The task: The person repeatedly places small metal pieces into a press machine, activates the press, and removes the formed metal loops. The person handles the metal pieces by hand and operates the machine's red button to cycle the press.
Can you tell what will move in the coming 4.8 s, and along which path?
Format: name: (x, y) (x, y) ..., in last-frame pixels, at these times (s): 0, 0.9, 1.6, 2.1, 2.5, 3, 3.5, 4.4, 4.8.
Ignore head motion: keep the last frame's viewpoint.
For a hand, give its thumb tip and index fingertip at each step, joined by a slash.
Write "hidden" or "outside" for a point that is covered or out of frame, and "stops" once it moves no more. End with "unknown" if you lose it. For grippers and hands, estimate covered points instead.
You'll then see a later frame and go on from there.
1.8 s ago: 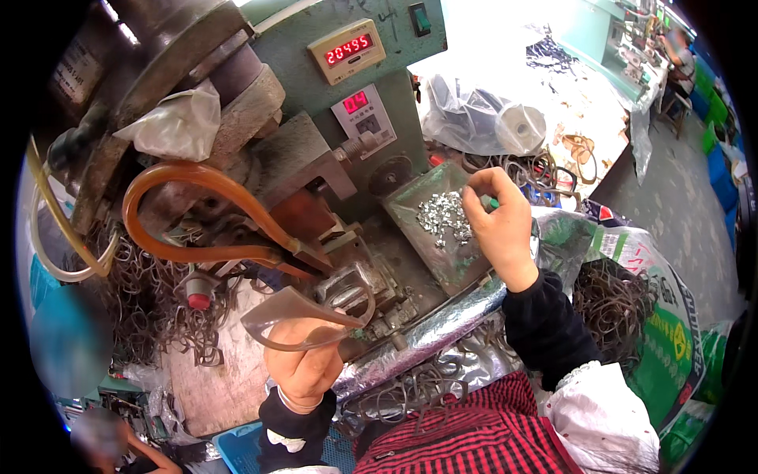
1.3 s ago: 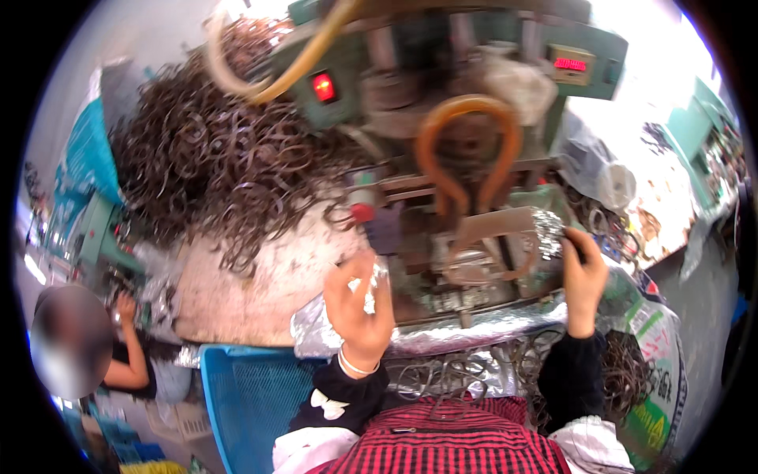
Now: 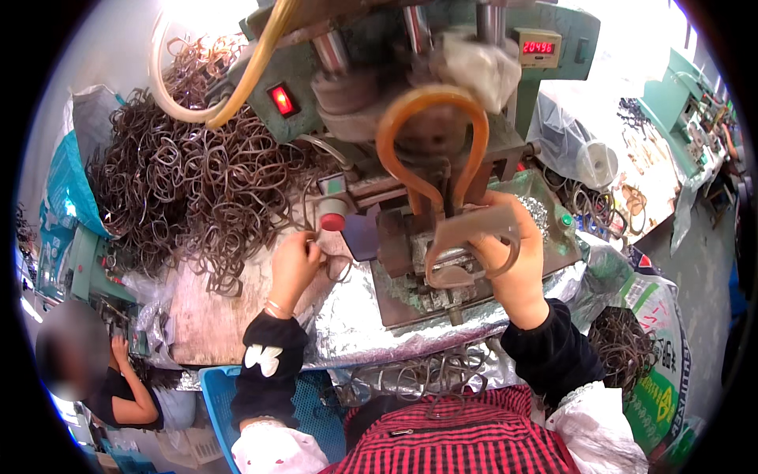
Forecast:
brown eyeglass frame: (330, 263) (292, 284) (279, 301) (230, 308) (395, 242) (430, 264) (444, 252) (489, 245) (489, 245)
brown eyeglass frame: hidden (312, 252) (312, 252) (312, 252) (312, 252) (312, 252) (312, 252) (312, 252) (289, 247)
left hand: (318, 244)/(313, 237) (288, 280)/(284, 274) (270, 287)/(271, 280) (243, 310)/(241, 303) (387, 297)/(404, 281) (414, 281)/(434, 279) (429, 288)/(446, 272) (304, 216)/(294, 206) (302, 257)/(301, 251)
right hand: (465, 230)/(471, 200) (547, 231)/(548, 209) (563, 239)/(560, 226) (558, 258)/(564, 244) (522, 224)/(528, 222) (531, 220)/(531, 215) (536, 213)/(536, 206) (559, 245)/(560, 237) (559, 271)/(559, 259)

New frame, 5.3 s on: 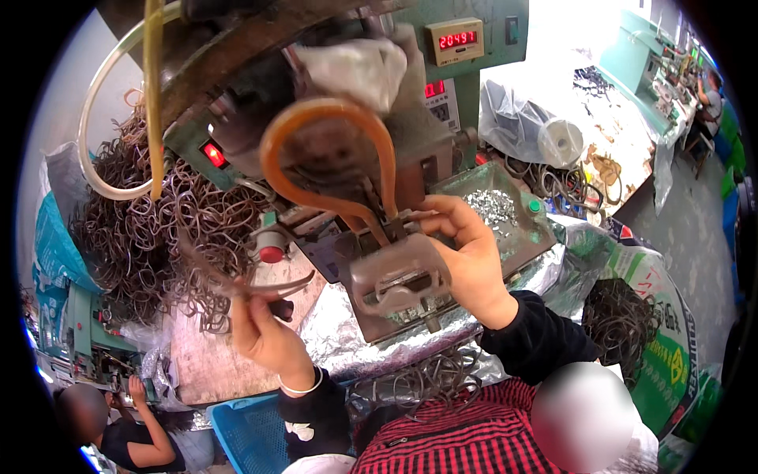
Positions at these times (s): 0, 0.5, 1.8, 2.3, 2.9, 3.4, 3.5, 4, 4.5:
brown eyeglass frame: (243, 277) (365, 265) (431, 256) (431, 256) (402, 335) hidden hidden hidden hidden
brown eyeglass frame: hidden hidden (264, 245) (271, 281) (202, 264) (307, 282) (361, 261) (369, 264) (441, 248)
left hand: (254, 299)/(242, 279) (365, 299)/(383, 291) (259, 237)/(258, 230) (269, 290)/(267, 279) (238, 290)/(212, 258) (331, 311)/(337, 293) (367, 301)/(383, 287) (381, 291)/(404, 277) (325, 279)/(289, 263)
right hand: (411, 244)/(413, 208) (472, 223)/(470, 201) (506, 223)/(504, 211) (513, 245)/(512, 234) (403, 246)/(408, 216) (458, 243)/(447, 209) (481, 220)/(482, 203) (497, 197)/(502, 194) (509, 213)/(507, 205)

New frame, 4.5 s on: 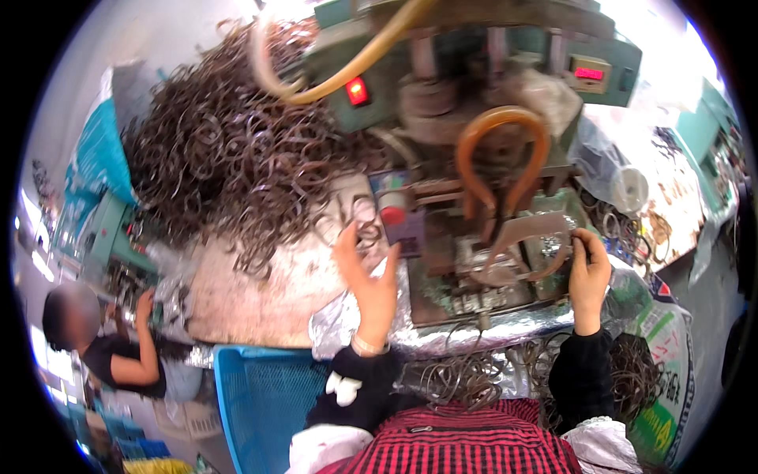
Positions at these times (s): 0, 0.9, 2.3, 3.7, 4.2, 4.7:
brown eyeglass frame: (333, 228) (317, 280) (443, 257) (548, 238) (517, 243) (474, 351)
brown eyeglass frame: (364, 220) (364, 220) (364, 220) (336, 213) (317, 208) (347, 133)
left hand: (393, 252)/(364, 226) (318, 274)/(310, 276) (460, 277)/(490, 267) (329, 236)/(331, 230) (312, 237)/(312, 221) (363, 212)/(356, 178)
right hand: (574, 240)/(574, 232) (554, 253)/(553, 243) (560, 225)/(566, 225) (593, 244)/(594, 235) (517, 236)/(520, 216) (495, 241)/(503, 205)

